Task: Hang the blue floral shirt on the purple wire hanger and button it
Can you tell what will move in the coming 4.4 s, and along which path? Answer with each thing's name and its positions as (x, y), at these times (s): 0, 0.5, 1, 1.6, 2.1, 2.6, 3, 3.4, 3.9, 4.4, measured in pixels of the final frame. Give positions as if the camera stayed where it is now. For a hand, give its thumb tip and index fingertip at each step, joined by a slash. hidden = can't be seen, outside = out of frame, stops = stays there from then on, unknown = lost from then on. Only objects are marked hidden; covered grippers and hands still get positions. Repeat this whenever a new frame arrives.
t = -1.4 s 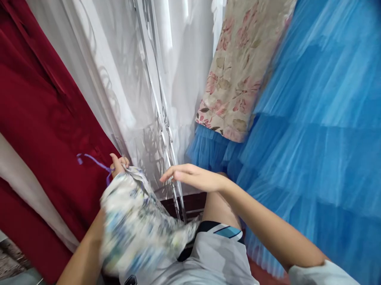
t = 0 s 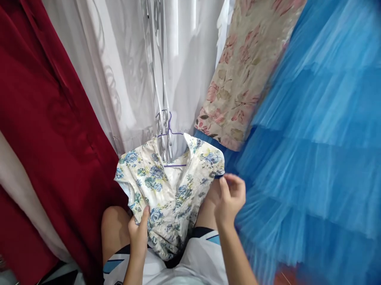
blue floral shirt: (168, 194) (164, 192) (176, 181) (178, 187) (176, 182) (183, 190) (196, 180) (181, 232) (193, 223) (161, 183)
left hand: (148, 209)/(146, 205) (152, 213)/(143, 208) (185, 208)/(187, 210) (172, 164)/(172, 155) (157, 139)/(157, 141) (147, 179)/(148, 183) (177, 181)/(178, 182) (174, 196)/(183, 194) (149, 230)/(152, 231) (132, 155)/(132, 154)
right hand: (220, 177)/(222, 174) (177, 195)/(176, 204) (182, 182)/(182, 194) (180, 149)/(177, 156) (174, 160)/(172, 166) (195, 178)/(191, 181) (211, 179)/(202, 181) (180, 209)/(175, 205) (197, 191)/(201, 193) (184, 160)/(181, 161)

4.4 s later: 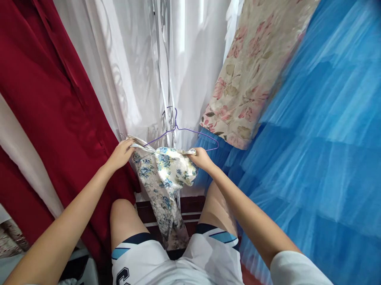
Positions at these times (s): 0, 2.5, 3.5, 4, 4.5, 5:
blue floral shirt: (165, 178) (173, 184) hidden hidden (163, 187) (164, 183)
purple wire hanger: (177, 135) (177, 135) hidden hidden (166, 138) (166, 138)
left hand: (138, 151)/(138, 150) (131, 160)/(135, 156) unknown

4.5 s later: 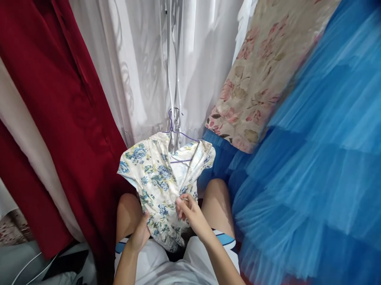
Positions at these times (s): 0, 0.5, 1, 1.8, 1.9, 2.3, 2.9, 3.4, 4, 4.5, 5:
blue floral shirt: (166, 186) (167, 183) (172, 180) (168, 179) (169, 178) (174, 188) (173, 187) (172, 178) (184, 200) (195, 221) (203, 180)
left hand: (155, 208)/(161, 198) (161, 210)/(154, 201) (179, 213)/(178, 209) (181, 213)/(180, 216) (181, 212)/(180, 214) (170, 161)/(169, 149) (171, 140)/(171, 147) (121, 147)/(124, 151) (171, 182)/(174, 183) (191, 205)/(197, 208) (184, 193)/(183, 198)
right hand: (179, 200)/(180, 202) (178, 203)/(182, 210) (173, 208)/(176, 214) (178, 144)/(178, 148) (178, 144)/(176, 148) (180, 151)/(179, 155) (178, 153)/(178, 157) (181, 182)/(179, 185) (178, 212)/(176, 191) (194, 195)/(198, 202) (214, 146)/(216, 148)

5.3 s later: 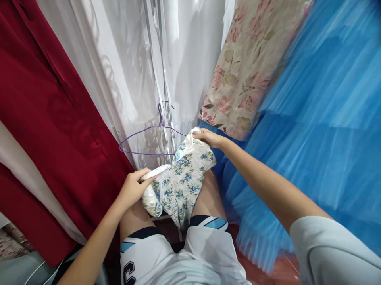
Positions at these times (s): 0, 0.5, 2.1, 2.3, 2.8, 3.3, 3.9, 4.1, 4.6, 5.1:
blue floral shirt: (180, 180) (173, 173) hidden hidden (150, 246) (179, 194) (182, 180) (171, 175) (176, 190) (174, 180)
purple wire hanger: (161, 135) (161, 135) hidden hidden (126, 210) (186, 156) (193, 126) (175, 122) (175, 134) (173, 122)
left hand: (154, 178)/(151, 182) (131, 163)/(133, 162) unknown
right hand: (192, 137)/(192, 138) (193, 138)/(188, 136) (183, 161)/(168, 159) (168, 238)/(154, 206) (191, 193)/(183, 193) (229, 178)/(224, 175) (244, 155)/(239, 153) (226, 147)/(220, 146) (234, 152)/(229, 151) (230, 141)/(224, 142)

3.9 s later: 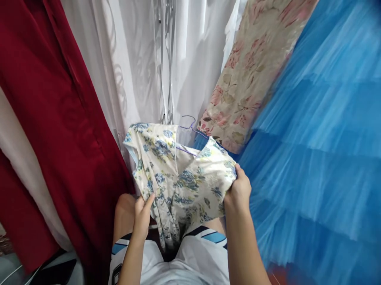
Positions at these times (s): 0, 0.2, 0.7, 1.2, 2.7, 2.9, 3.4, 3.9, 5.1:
blue floral shirt: (177, 184) (168, 178) (171, 194) (171, 183) (178, 174) (180, 172) (174, 175) (176, 180) (189, 178)
purple wire hanger: (192, 135) (177, 130) (176, 140) (175, 129) (175, 133) stops
left hand: (154, 194)/(153, 190) (143, 194)/(143, 191) (139, 197)/(139, 196) (143, 198)/(143, 191) (175, 195)/(174, 190) (177, 193)/(177, 190) (179, 202)/(182, 201) (175, 153)/(177, 150) (163, 176)/(164, 178)
right hand: (235, 164)/(231, 163) (220, 155)/(214, 154) (226, 161)/(222, 160) (223, 151)/(218, 151) (176, 192)/(177, 197) (178, 188)/(178, 193) (180, 141)/(182, 146) (180, 151)/(182, 156) (212, 179)/(210, 181)

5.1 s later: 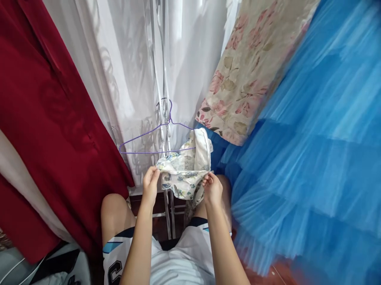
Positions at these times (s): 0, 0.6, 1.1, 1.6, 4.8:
blue floral shirt: (188, 173) (193, 210) (180, 205) (164, 178) hidden
left hand: (161, 171)/(161, 173) (187, 187)/(193, 186) (138, 201)/(137, 202) (134, 152)/(134, 153) unknown
right hand: (211, 173)/(209, 175) (192, 198)/(183, 186) (202, 181)/(202, 183) (183, 152)/(182, 153) (191, 210)/(181, 218)

